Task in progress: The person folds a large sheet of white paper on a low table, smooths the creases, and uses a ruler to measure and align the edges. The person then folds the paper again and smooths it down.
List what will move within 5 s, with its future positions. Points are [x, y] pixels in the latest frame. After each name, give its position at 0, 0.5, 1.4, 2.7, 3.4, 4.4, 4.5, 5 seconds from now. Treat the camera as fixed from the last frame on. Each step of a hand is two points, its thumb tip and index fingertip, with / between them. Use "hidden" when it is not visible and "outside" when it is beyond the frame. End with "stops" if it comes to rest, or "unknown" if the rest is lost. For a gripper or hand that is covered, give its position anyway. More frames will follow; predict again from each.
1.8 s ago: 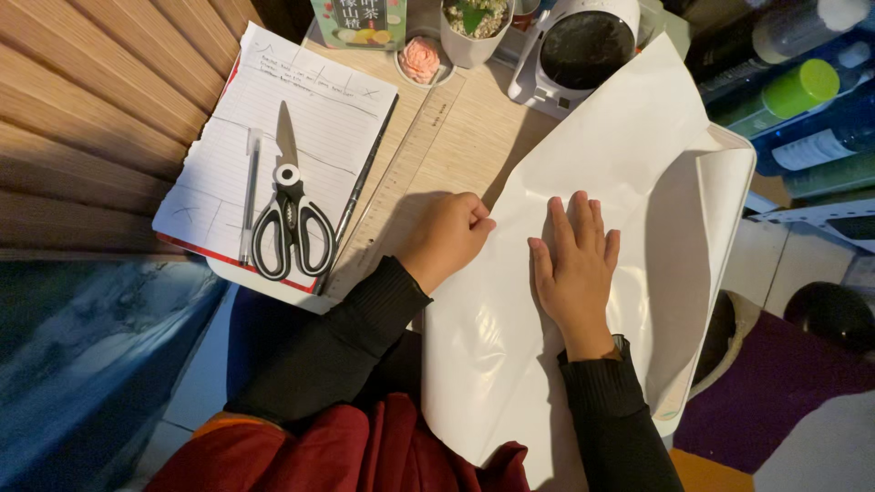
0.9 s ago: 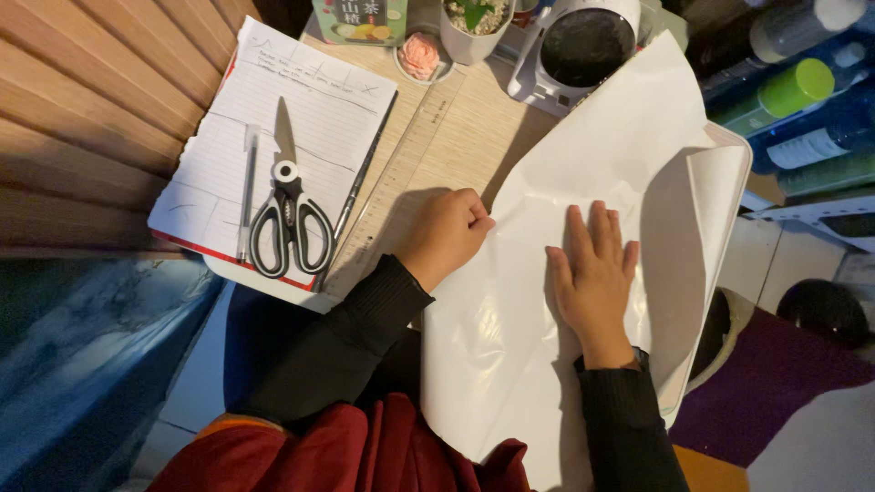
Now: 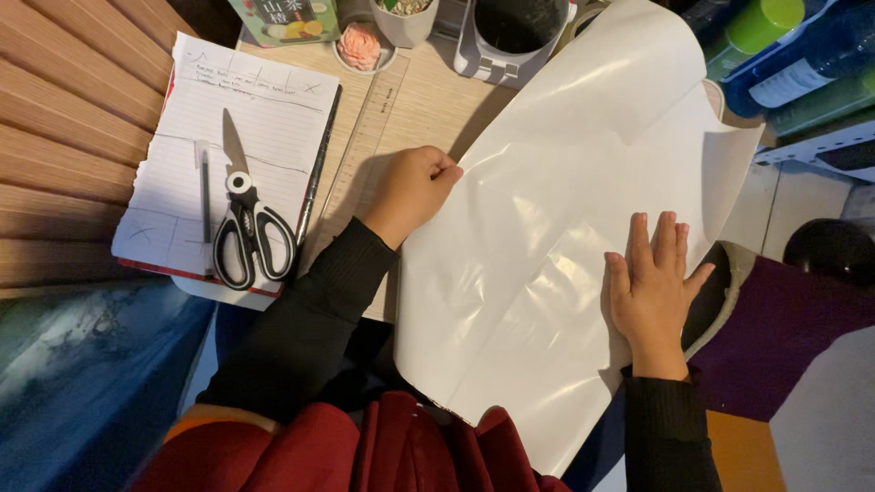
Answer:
right hand: [611, 256]/[638, 219] [539, 258]/[538, 205] [598, 301]/[620, 257] [652, 299]/[653, 293] [632, 326]/[653, 296] [598, 370]/[632, 310] [596, 370]/[636, 310] [627, 330]/[662, 295]

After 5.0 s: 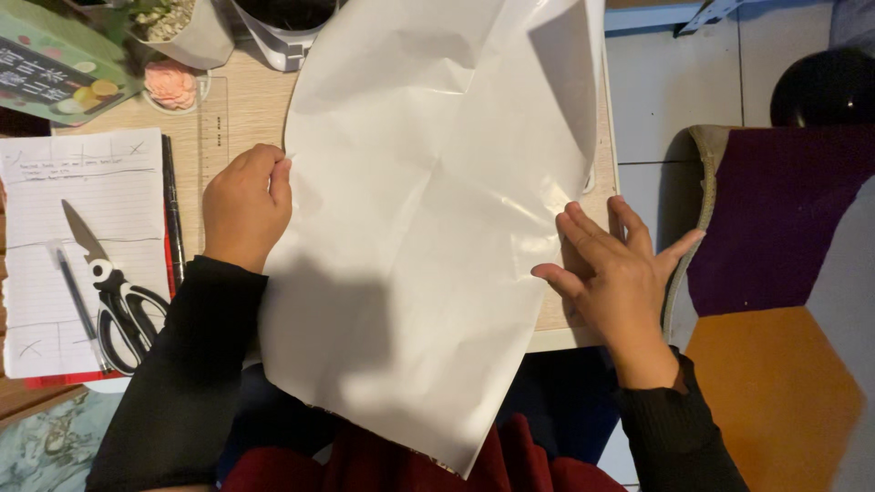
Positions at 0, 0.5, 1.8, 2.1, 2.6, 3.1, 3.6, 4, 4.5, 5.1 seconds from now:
large white glossy wrapping paper sheet: [431, 191] [441, 182] [445, 171] [419, 167] [406, 145] [381, 148] [372, 139] [386, 146] [447, 180] [496, 156]
left hand: [286, 163]/[281, 163] [297, 140]/[290, 145] [291, 248]/[282, 242] [275, 245]/[264, 242] [266, 248]/[258, 246] [257, 247]/[254, 248] [255, 251]/[258, 255] [265, 248]/[265, 253] [270, 242]/[262, 239] [286, 171]/[279, 171]
right hand: [533, 274]/[561, 221] [528, 296]/[547, 237] [462, 269]/[461, 216] [417, 255]/[420, 196] [310, 226]/[288, 166] [299, 196]/[278, 192] [308, 194]/[281, 192] [297, 222]/[268, 171] [433, 312]/[443, 246] [525, 288]/[544, 237]

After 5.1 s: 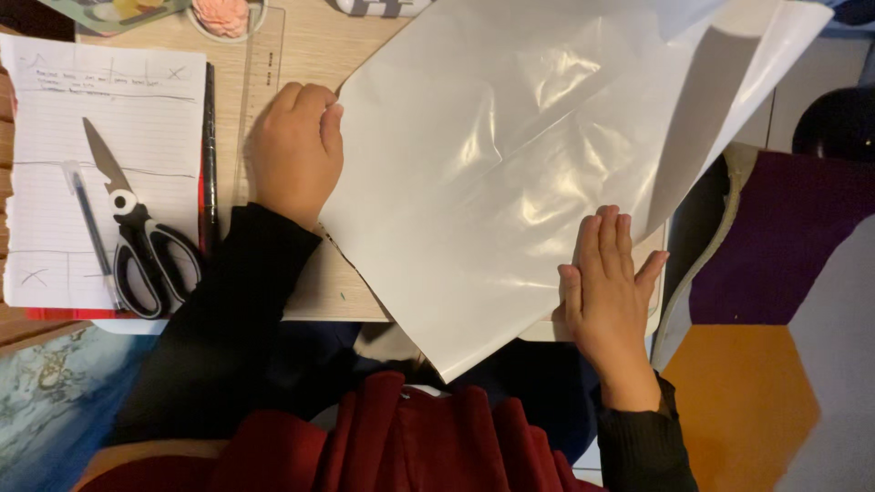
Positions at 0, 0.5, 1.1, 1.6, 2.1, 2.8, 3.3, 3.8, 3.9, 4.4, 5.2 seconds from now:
large white glossy wrapping paper sheet: [567, 123] [561, 126] [569, 101] [571, 107] [566, 120] [540, 128] [521, 134] [512, 136] [510, 136] [499, 136] [490, 140]
left hand: [337, 107]/[330, 105] [336, 105]/[327, 105] [362, 60]/[358, 54] [374, 55]/[367, 51] [518, 345]/[527, 279] [466, 371]/[473, 314] [476, 381]/[484, 304] [457, 372]/[463, 296] [452, 374]/[459, 298] [427, 380]/[437, 303] [391, 394]/[398, 314]
right hand: [566, 263]/[593, 215] [528, 298]/[601, 222] [565, 274]/[542, 225] [517, 281]/[545, 224] [522, 287]/[544, 225] [480, 281]/[495, 230] [487, 292]/[486, 250] stops

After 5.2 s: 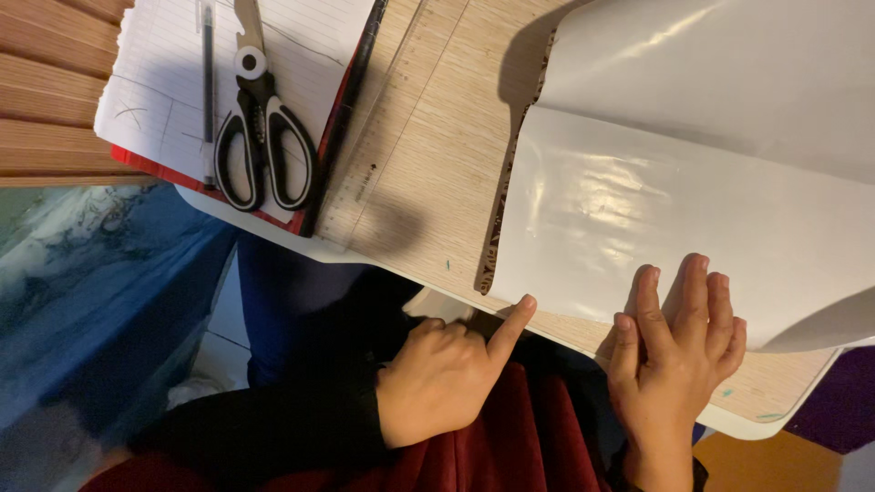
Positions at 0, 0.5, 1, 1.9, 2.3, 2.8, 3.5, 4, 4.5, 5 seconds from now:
large white glossy wrapping paper sheet: [731, 153] [727, 154] [726, 156] [802, 168] [814, 167] [825, 169] [808, 169] [818, 171] [768, 167] [738, 166]
left hand: [477, 370]/[518, 295] [453, 362]/[490, 293] [443, 352]/[472, 290] [547, 362]/[574, 303] [543, 363]/[574, 306] [539, 358]/[571, 308] [544, 358]/[576, 303] [538, 354]/[569, 305] [526, 357]/[538, 286] [572, 326]/[612, 267]
right hand: [623, 316]/[640, 273] [621, 317]/[638, 274] [621, 319]/[639, 276] [585, 317]/[617, 275] [592, 342]/[626, 303] [709, 363]/[740, 333] [570, 340]/[602, 302] [763, 363]/[776, 342] [644, 350]/[681, 318] [671, 344]/[693, 312]

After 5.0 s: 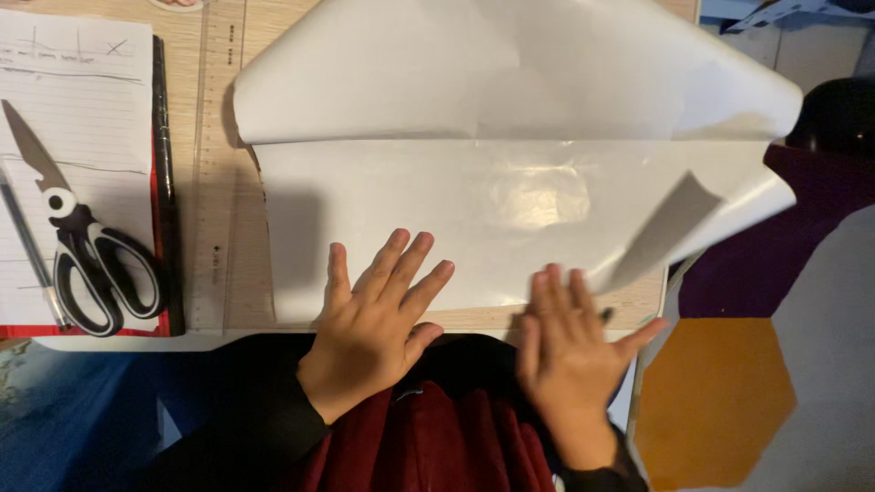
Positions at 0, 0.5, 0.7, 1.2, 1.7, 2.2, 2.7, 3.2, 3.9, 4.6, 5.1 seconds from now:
large white glossy wrapping paper sheet: [513, 141] [513, 141] [507, 141] [508, 142] [492, 146] [480, 146] [483, 142] [474, 134] [482, 131] [480, 211] [503, 232]
left hand: [441, 330]/[447, 265] [443, 342]/[444, 266] [444, 351]/[441, 264] [439, 352]/[438, 266] [418, 350]/[419, 266] [401, 354]/[393, 269] [404, 354]/[399, 265] [410, 363]/[415, 284] [333, 317]/[350, 260] [192, 328]/[184, 314] outside
right hand: [534, 308]/[544, 272] [590, 283]/[638, 249] [500, 323]/[526, 271] [612, 306]/[633, 265] [455, 343]/[473, 287] [565, 307]/[589, 263] [461, 321]/[490, 264] [478, 319]/[488, 268] [660, 286]/[648, 271] unknown

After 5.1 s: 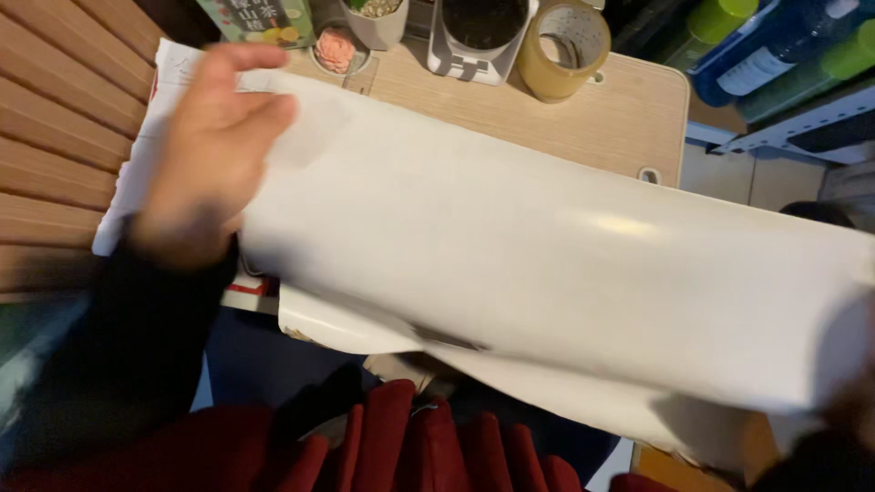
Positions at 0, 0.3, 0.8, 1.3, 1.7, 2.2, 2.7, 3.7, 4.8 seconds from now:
large white glossy wrapping paper sheet: [547, 273] [504, 260] [491, 260] [500, 257] [502, 249] [503, 253] [492, 251] [472, 241] [464, 268]
left hand: [288, 106]/[276, 59] [363, 155]/[344, 99] [363, 176]/[363, 122] [369, 127]/[378, 92] [449, 244]/[454, 177] [460, 268]/[450, 193] [515, 219]/[511, 164] [410, 363]/[411, 271] [409, 429]/[417, 317]
right hand: [818, 225]/[840, 214] [725, 203]/[742, 193] [540, 206]/[563, 152] [458, 228]/[469, 175] [457, 214]/[454, 160] [580, 200]/[619, 158] [541, 195]/[562, 154] [481, 219]/[483, 173] [555, 219]/[595, 182]

